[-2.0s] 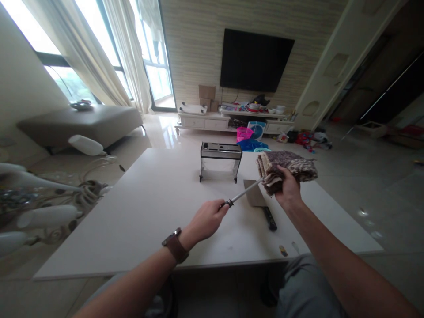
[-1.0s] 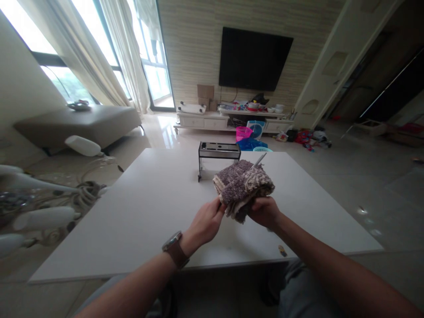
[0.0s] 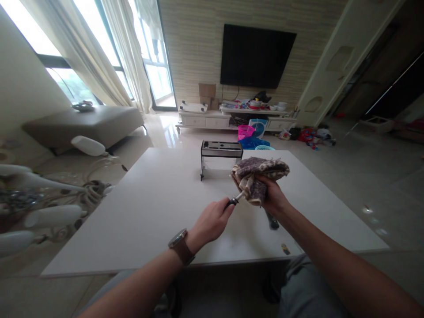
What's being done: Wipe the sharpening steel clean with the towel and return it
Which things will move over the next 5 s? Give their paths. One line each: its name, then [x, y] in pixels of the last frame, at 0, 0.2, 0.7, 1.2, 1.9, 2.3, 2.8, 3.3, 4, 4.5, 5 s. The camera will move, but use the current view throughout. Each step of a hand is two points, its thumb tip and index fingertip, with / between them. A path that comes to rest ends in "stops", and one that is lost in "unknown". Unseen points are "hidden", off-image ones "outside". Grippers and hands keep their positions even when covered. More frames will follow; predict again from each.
sharpening steel with black handle: [241, 195] [243, 194] [237, 186] [240, 198] [241, 194] [239, 195] [237, 198] stops
brown patterned towel: [258, 174] [274, 168] [260, 177] [256, 177] [271, 170] [246, 184] [246, 187] stops
left hand: [234, 206]/[230, 215] [233, 205]/[229, 214] [229, 200]/[227, 210] [235, 207]/[232, 215] [229, 206]/[227, 212] [234, 210]/[236, 211] [236, 212]/[239, 213] stops
right hand: [255, 175]/[254, 172] [269, 166]/[268, 164] [257, 179]/[254, 175] [253, 178]/[253, 174] [266, 170]/[263, 167] [242, 189]/[243, 183] stops

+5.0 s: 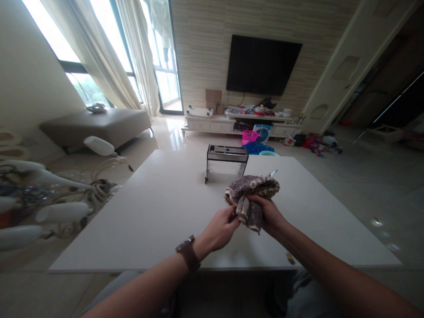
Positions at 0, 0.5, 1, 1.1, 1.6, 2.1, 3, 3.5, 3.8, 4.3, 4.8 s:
brown patterned towel: [251, 194] [251, 194] [251, 195] [251, 195] [249, 197] [249, 197] [249, 196] [253, 192] [273, 181] [252, 197] [273, 179]
left hand: [242, 218]/[245, 220] [242, 218]/[246, 220] [243, 217]/[245, 221] [244, 217]/[244, 222] [242, 214]/[243, 224] [243, 215]/[245, 221] [244, 216]/[246, 220] [244, 217]/[245, 221] [245, 220]/[239, 227] [245, 223]/[245, 224] [245, 221]/[239, 226]
right hand: [247, 196]/[247, 190] [247, 196]/[246, 192] [247, 197]/[246, 192] [247, 197]/[246, 192] [245, 197]/[244, 194] [247, 197]/[246, 194] [246, 197]/[247, 195] [251, 192]/[250, 189] [269, 180]/[267, 179] [249, 197]/[250, 194] [269, 178]/[270, 178]

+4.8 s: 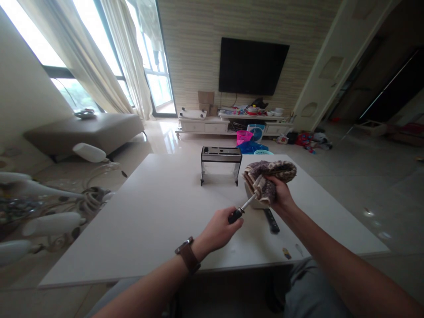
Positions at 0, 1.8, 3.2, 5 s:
brown patterned towel: [268, 177] [277, 170] [281, 171] hidden
left hand: [242, 219]/[236, 225] [234, 207]/[233, 222] [241, 212]/[241, 220] [241, 209]/[243, 220]
right hand: [264, 176]/[265, 175] [271, 172]/[273, 167] [276, 170]/[276, 168] unknown

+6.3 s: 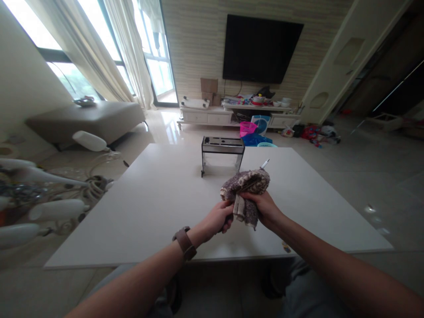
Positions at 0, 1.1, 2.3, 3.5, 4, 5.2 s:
brown patterned towel: [246, 191] [245, 191] [244, 192] [272, 171] [259, 178] [268, 174]
left hand: [239, 205]/[238, 209] [239, 206]/[237, 209] [238, 207]/[237, 211] [238, 205]/[236, 217] [236, 202]/[236, 216] [234, 203]/[237, 219]
right hand: [240, 194]/[242, 186] [240, 194]/[241, 187] [240, 195]/[241, 188] [267, 170]/[271, 167] [254, 182]/[255, 177] [262, 176]/[265, 172]

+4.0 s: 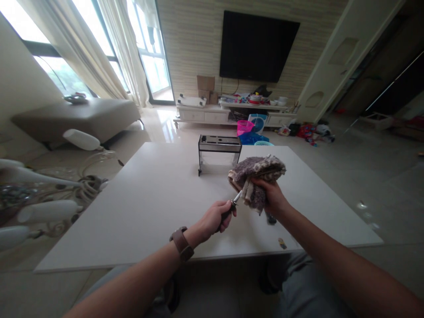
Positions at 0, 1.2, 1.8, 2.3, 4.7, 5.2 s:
brown patterned towel: [256, 176] [265, 172] [252, 176] [279, 165] [277, 165] [249, 182]
right hand: [251, 180]/[253, 175] [260, 174]/[262, 171] [247, 181]/[251, 174] [270, 166]/[270, 163] [272, 163]/[277, 161] [245, 185]/[247, 179]

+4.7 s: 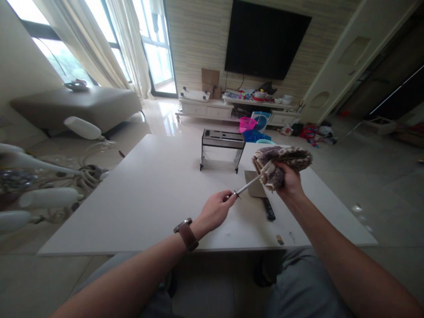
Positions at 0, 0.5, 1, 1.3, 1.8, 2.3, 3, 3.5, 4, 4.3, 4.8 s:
brown patterned towel: [280, 163] [251, 178] [255, 173] [282, 162] [249, 181] [255, 172] [254, 178] [254, 175] [248, 179] [245, 182] [248, 182]
right hand: [275, 161]/[280, 159] [248, 181]/[249, 175] [248, 177]/[252, 171] [277, 161]/[283, 159] [245, 183]/[246, 177] [249, 175]/[253, 170] [250, 181]/[251, 176] [249, 178]/[252, 171] unknown

